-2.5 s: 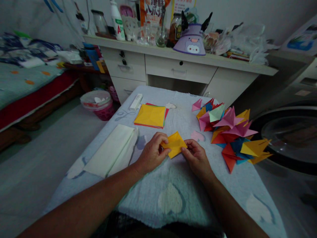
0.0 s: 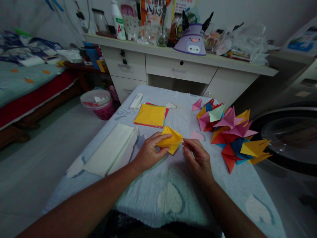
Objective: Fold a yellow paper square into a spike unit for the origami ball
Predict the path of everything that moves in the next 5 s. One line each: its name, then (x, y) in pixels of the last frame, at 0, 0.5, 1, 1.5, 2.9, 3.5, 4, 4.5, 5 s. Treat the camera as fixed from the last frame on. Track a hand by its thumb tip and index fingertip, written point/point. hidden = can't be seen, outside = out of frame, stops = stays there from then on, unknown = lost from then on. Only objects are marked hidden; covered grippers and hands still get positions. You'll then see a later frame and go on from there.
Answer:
folded yellow origami paper: (171, 139) (170, 140) (172, 142) (173, 146) (170, 142) (171, 143) (170, 144) stops
left hand: (167, 147)/(172, 136) (165, 148)/(171, 134) (167, 149)/(174, 136) (167, 153)/(177, 139) (169, 150)/(171, 134) (168, 151)/(172, 135) (168, 152)/(173, 136) (168, 153)/(173, 137) (171, 155)/(174, 138)
right hand: (186, 149)/(183, 141) (184, 151)/(181, 142) (186, 150)/(185, 138) (186, 152)/(182, 149) (184, 153)/(180, 143) (184, 153)/(183, 143) (183, 155)/(176, 148) (184, 154)/(179, 147) (182, 155)/(176, 149)

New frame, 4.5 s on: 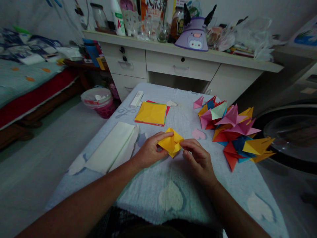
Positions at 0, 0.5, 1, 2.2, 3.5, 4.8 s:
left hand: (169, 151)/(175, 135) (172, 153)/(175, 136) (170, 152)/(176, 137) (174, 151)/(175, 143) (172, 150)/(175, 140) (172, 151)/(175, 150)
right hand: (185, 153)/(180, 145) (184, 153)/(178, 147) (181, 153)/(177, 151) (177, 153)/(177, 152) (177, 152)/(179, 154) (178, 152)/(180, 146)

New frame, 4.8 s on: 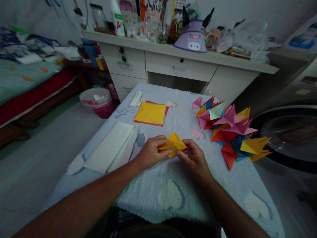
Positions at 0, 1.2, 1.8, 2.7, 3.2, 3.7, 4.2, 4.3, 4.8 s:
folded yellow origami paper: (174, 143) (171, 141) (170, 138) (168, 138) (168, 138) (168, 138) (168, 140) (168, 140) (171, 143)
left hand: (171, 151)/(173, 149) (167, 150)/(172, 149) (169, 148)/(168, 146) (169, 144)/(168, 141) (169, 144)/(169, 140) (170, 146)/(169, 143) (170, 148)/(170, 146) (169, 149)/(169, 146) (171, 150)/(171, 150)
right hand: (177, 152)/(179, 145) (185, 152)/(179, 144) (185, 151)/(185, 139) (184, 153)/(181, 139) (183, 153)/(180, 138) (181, 155)/(178, 140) (180, 157)/(175, 144) (179, 157)/(174, 145) (179, 153)/(178, 148)

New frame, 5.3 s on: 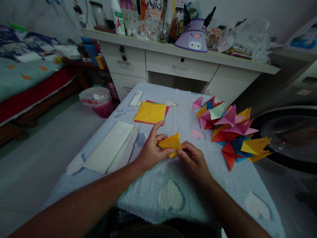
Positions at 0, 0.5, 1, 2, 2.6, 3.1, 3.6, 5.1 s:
folded yellow origami paper: (172, 143) (173, 142) (173, 148) (173, 147) (179, 148) (175, 144) (176, 141) (172, 134)
left hand: (174, 150)/(163, 123) (175, 149)/(170, 134) (176, 155)/(176, 151) (168, 150)/(168, 150) (176, 165)/(176, 155) (170, 146)/(169, 137) (169, 147)/(170, 139) (170, 144)/(172, 139)
right hand: (179, 151)/(177, 154) (178, 150)/(179, 152) (179, 151)/(179, 152) (181, 150)/(180, 152) (182, 148)/(183, 148) (181, 148)/(183, 140) (181, 146)/(182, 143) (186, 148)/(184, 138)

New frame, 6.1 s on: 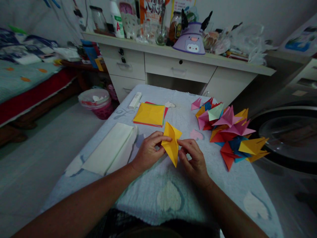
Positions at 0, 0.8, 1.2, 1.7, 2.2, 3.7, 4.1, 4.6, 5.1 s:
folded yellow origami paper: (171, 142) (173, 143) (172, 143) (173, 146) (174, 154) (176, 154) (174, 145) stops
left hand: (164, 146)/(172, 142) (166, 151)/(174, 146) (172, 151)/(172, 152) (171, 154)/(172, 136) (173, 159)/(166, 162) (173, 159)/(167, 161) (172, 153)/(170, 143) (170, 151)/(168, 147) (171, 152)/(174, 151)
right hand: (181, 152)/(177, 141) (182, 151)/(174, 147) (179, 151)/(180, 152) (176, 154)/(176, 147) (177, 153)/(178, 155) (189, 145)/(183, 145) (183, 150)/(183, 147) (183, 151)/(185, 152) (183, 150)/(182, 151)

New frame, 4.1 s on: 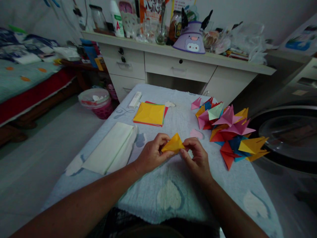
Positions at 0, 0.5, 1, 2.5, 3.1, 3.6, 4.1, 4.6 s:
folded yellow origami paper: (174, 144) (174, 144) (175, 143) (170, 137) (170, 141) (171, 143) (173, 143) (174, 149)
left hand: (172, 152)/(170, 142) (170, 150)/(168, 146) (171, 151)/(174, 150) (165, 146)/(170, 144) (165, 147)/(171, 146) (165, 149)/(172, 144) (172, 152)/(171, 152) (172, 155)/(174, 139)
right hand: (183, 149)/(183, 147) (183, 150)/(185, 151) (183, 149)/(182, 151) (181, 154)/(179, 138) (179, 155)/(175, 141) (179, 155)/(173, 147) (178, 152)/(179, 153) (180, 153)/(177, 151)

